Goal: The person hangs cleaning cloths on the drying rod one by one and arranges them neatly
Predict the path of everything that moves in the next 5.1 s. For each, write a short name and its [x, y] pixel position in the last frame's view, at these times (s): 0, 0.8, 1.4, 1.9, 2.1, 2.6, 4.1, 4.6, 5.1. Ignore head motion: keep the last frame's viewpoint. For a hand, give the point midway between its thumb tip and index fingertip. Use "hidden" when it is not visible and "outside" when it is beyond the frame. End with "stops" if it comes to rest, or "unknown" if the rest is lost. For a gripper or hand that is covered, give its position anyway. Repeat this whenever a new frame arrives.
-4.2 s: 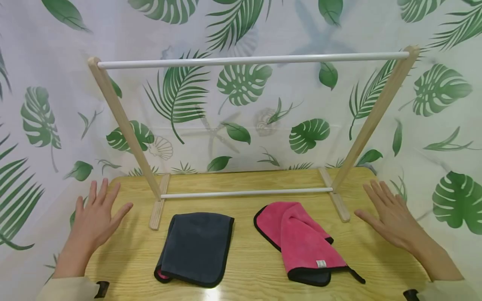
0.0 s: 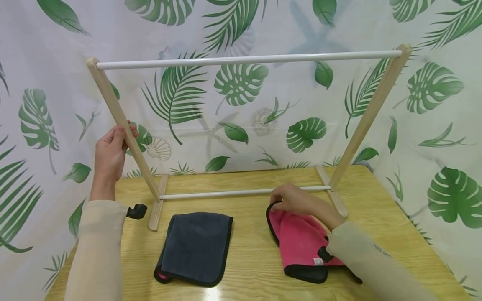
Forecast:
pink cloth with black trim: [300, 239] [281, 213] [294, 173] [296, 130] [297, 117] [292, 101] [299, 107] stops
left hand: [146, 126] [145, 126] [145, 126] [145, 125] [145, 125] [145, 125] [144, 125] [148, 120] [228, 131]
right hand: [276, 205] [291, 157] [296, 113] [303, 65] [301, 51] [300, 32] [310, 50] stops

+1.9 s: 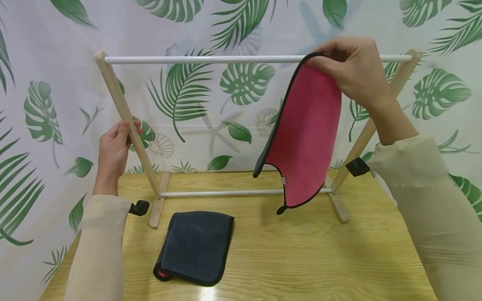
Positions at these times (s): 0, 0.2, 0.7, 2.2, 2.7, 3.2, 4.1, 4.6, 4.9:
pink cloth with black trim: [304, 132] [305, 119] [301, 102] [306, 108] [306, 108] [306, 108] [309, 108] stops
left hand: [150, 122] [150, 122] [149, 122] [149, 122] [153, 117] [234, 131] [279, 141] [285, 138] [282, 136]
right hand: [312, 67] [311, 52] [310, 33] [319, 51] stops

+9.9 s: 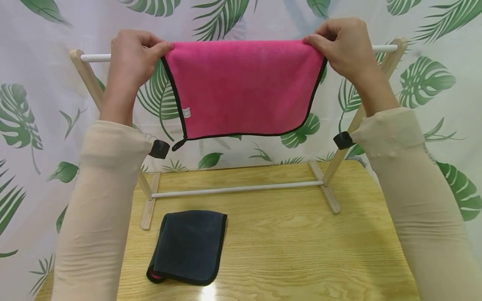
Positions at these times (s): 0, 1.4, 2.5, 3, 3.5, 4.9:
right hand: [311, 51] [315, 58] [316, 54] [317, 59] stops

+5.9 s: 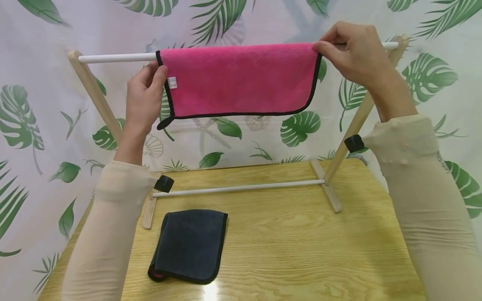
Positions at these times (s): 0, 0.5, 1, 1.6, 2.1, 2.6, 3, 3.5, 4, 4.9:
pink cloth with black trim: [240, 80] [239, 81] [231, 82] [214, 84] [200, 84] [182, 87] [172, 87] [163, 89] [160, 89] [166, 85]
left hand: [180, 71] [185, 70] [175, 71] [159, 71] [149, 72] [126, 73] [116, 74] [107, 78] [101, 79] [92, 55]

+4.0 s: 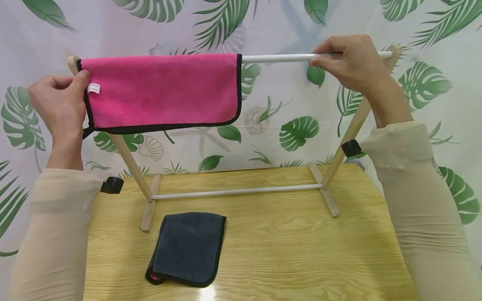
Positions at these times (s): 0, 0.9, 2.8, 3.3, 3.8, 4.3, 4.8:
left hand: [106, 82] [97, 59] unknown
right hand: [314, 69] [315, 68] [298, 106] [278, 136] [266, 160] [254, 184] [246, 203]

